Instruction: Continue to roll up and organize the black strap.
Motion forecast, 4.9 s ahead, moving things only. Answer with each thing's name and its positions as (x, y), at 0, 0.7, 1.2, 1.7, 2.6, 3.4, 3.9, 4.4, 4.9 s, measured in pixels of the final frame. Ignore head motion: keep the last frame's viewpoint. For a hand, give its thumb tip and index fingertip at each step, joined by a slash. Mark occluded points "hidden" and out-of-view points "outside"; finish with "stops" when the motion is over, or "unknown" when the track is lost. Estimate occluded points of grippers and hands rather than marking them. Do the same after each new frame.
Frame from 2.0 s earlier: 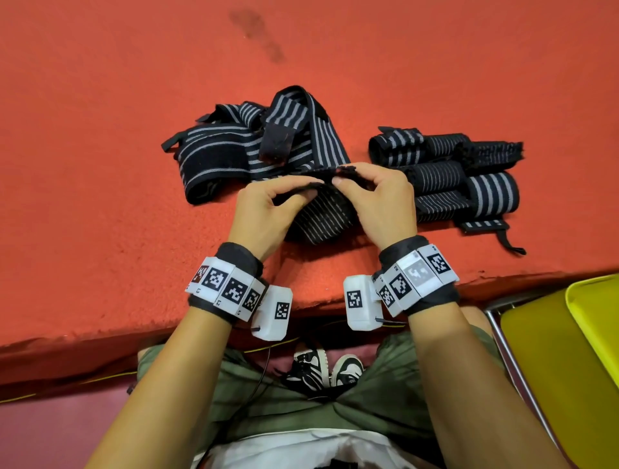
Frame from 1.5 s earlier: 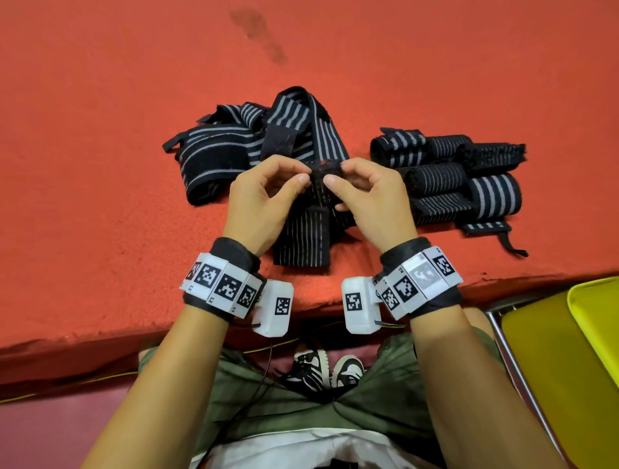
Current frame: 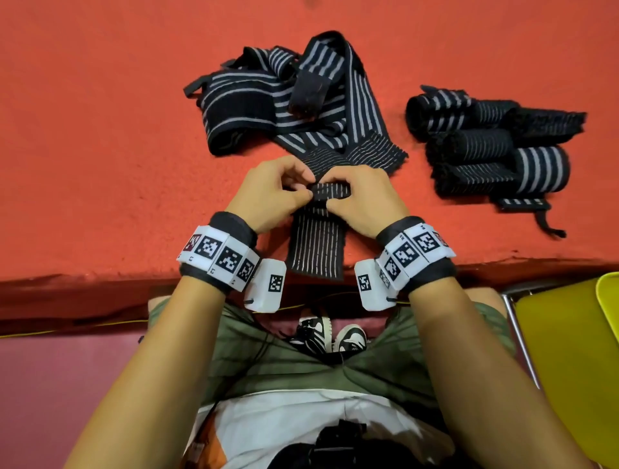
black strap with thin pinstripes: (321, 211) (333, 168) (335, 162) (344, 154) (349, 164) (350, 172) (335, 171) (329, 156) (358, 156)
left hand: (306, 194)/(312, 180) (330, 172)/(315, 145) (321, 148)/(320, 142) (328, 172)/(330, 157) (333, 158)/(340, 136) (332, 152)/(336, 143) (311, 150)/(322, 143) (309, 137)/(323, 147) (354, 160)/(366, 132)
right hand: (328, 201)/(316, 188) (353, 130)/(366, 126) (360, 125)/(372, 125) (385, 118)/(388, 116) (379, 132)/(378, 130) (370, 138)/(375, 127) (348, 163)/(350, 153) (351, 165)/(350, 138) (368, 138)/(374, 135)

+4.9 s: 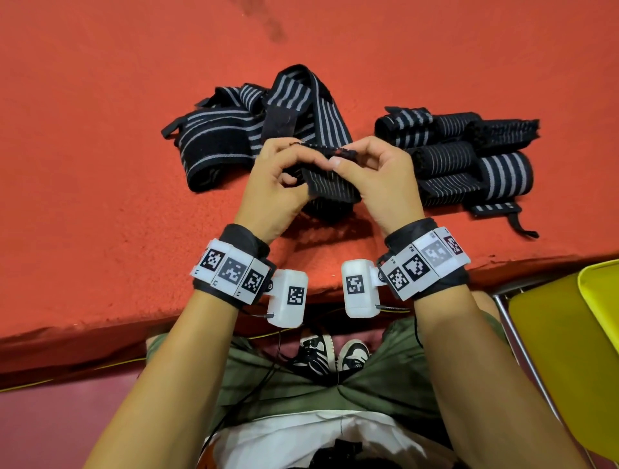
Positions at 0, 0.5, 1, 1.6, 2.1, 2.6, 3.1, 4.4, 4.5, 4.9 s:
left hand: (323, 186)/(330, 160) (313, 157)/(312, 171) (310, 151)/(311, 161) (314, 148)/(304, 155) (303, 146)/(312, 159) (311, 160)/(325, 145) (307, 151)/(320, 138) (311, 142)/(311, 147) (310, 148)/(313, 142) (307, 136)/(324, 136)
right hand: (335, 164)/(340, 161) (352, 154)/(358, 156) (340, 156)/(329, 156) (332, 160)/(332, 161) (345, 152)/(342, 147) (353, 157)/(343, 143) (346, 151)/(339, 143) (345, 149)/(339, 131) (344, 149)/(340, 139) (344, 156)/(342, 137)

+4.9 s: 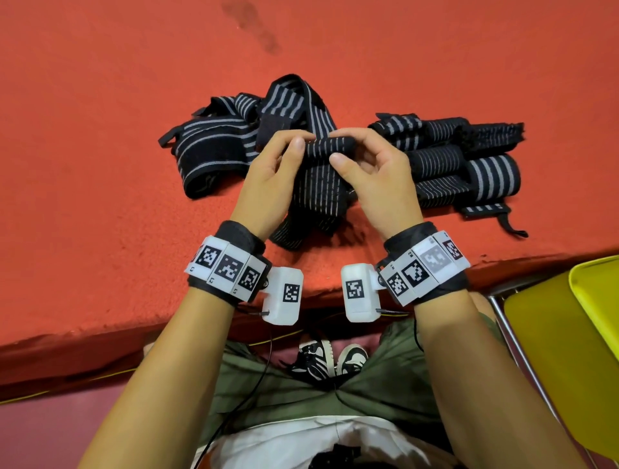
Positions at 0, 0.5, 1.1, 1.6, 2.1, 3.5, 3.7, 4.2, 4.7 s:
black strap with thin pinstripes: (320, 174) (319, 169) (319, 167) (312, 161) (314, 163) (305, 141) (312, 155) (316, 162) (319, 156)
left hand: (298, 142)/(315, 142) (299, 130)/(317, 138) (308, 133)/(313, 142) (299, 146)/(303, 133) (298, 130)/(310, 142) (293, 147)/(298, 122) (305, 162)/(304, 140) (306, 152)/(305, 151) (310, 139)/(315, 143)
right hand: (335, 161)/(332, 142) (335, 152)/(325, 146) (335, 156)/(331, 149) (330, 152)/(326, 147) (331, 160)/(326, 134) (324, 125)/(306, 135) (328, 120)/(311, 153) (329, 153)/(325, 146) (331, 155)/(329, 135)

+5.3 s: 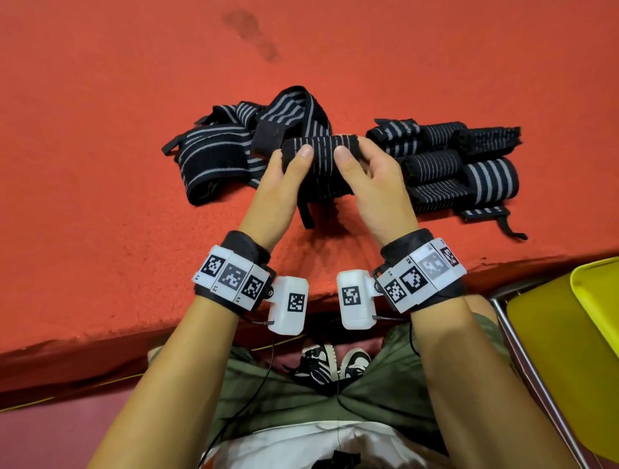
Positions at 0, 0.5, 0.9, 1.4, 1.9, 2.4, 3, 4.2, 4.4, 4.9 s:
black strap with thin pinstripes: (322, 161) (316, 165) (317, 161) (311, 163) (307, 165) (301, 165) (304, 167) (336, 149) (371, 139) (423, 120)
left hand: (311, 146)/(315, 146) (311, 167)/(308, 159) (313, 160)/(307, 155) (310, 158)/(301, 159) (309, 170)/(295, 160) (310, 179)/(288, 155) (315, 191)/(285, 173) (342, 163)/(327, 149) (375, 154)/(360, 144) (416, 129)/(416, 113)
right hand: (339, 151)/(330, 148) (329, 161)/(329, 152) (331, 149)/(325, 138) (326, 172)/(328, 144) (319, 172)/(322, 153) (321, 174)/(326, 162) (334, 176)/(326, 156) (354, 140)/(360, 125) (390, 130)/(391, 123) (439, 111)/(443, 94)

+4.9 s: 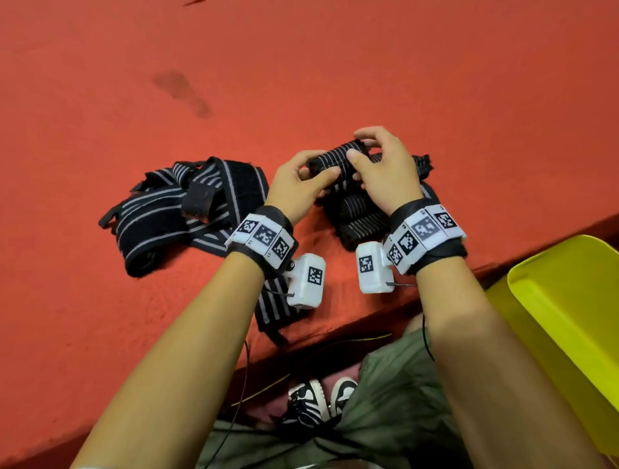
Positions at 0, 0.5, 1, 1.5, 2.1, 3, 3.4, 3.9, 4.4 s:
black strap with thin pinstripes: (337, 162) (339, 183) (341, 176) stops
black strap with wide grey stripes: (237, 191) (237, 191) (242, 203) (226, 214) (232, 202) (225, 189) (221, 211) (206, 208) (203, 192)
left hand: (334, 170)/(330, 156) (331, 178)/(330, 169) (225, 197)/(213, 179) (219, 202)/(207, 177) (222, 183)/(207, 178) (197, 191)/(206, 184) (213, 207)/(211, 215) (192, 177)/(195, 166) (185, 190)/(197, 159)
right hand: (350, 152)/(351, 136) (349, 183)/(338, 170) (244, 206)/(253, 178) (219, 193)/(193, 164) (238, 163)/(233, 163) (241, 161)/(243, 163) (241, 190)/(250, 189) (223, 193)/(216, 184) (213, 152)/(207, 145)

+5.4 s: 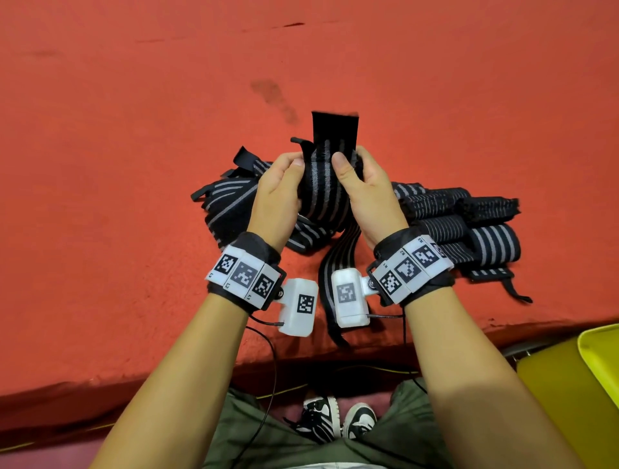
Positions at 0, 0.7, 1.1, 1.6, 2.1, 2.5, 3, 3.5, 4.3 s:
black strap with wide grey stripes: (324, 186) (318, 186) (321, 196) (327, 199) (325, 199) (323, 198) (327, 181) (324, 178) (320, 184)
left hand: (304, 159)/(318, 160) (302, 167)/(295, 147) (311, 181)/(313, 159) (316, 178)/(317, 171) (323, 166)/(314, 166) (312, 176)/(314, 165) (326, 209)/(310, 157) (316, 205)/(302, 186) (295, 188)/(290, 158)
right hand: (330, 148)/(326, 152) (333, 171)/(340, 168) (328, 186)/(325, 161) (330, 181)/(333, 172) (334, 182)/(338, 184) (331, 180)/(346, 189) (343, 173)/(335, 178) (342, 169)/(338, 175) (346, 165)/(345, 170)

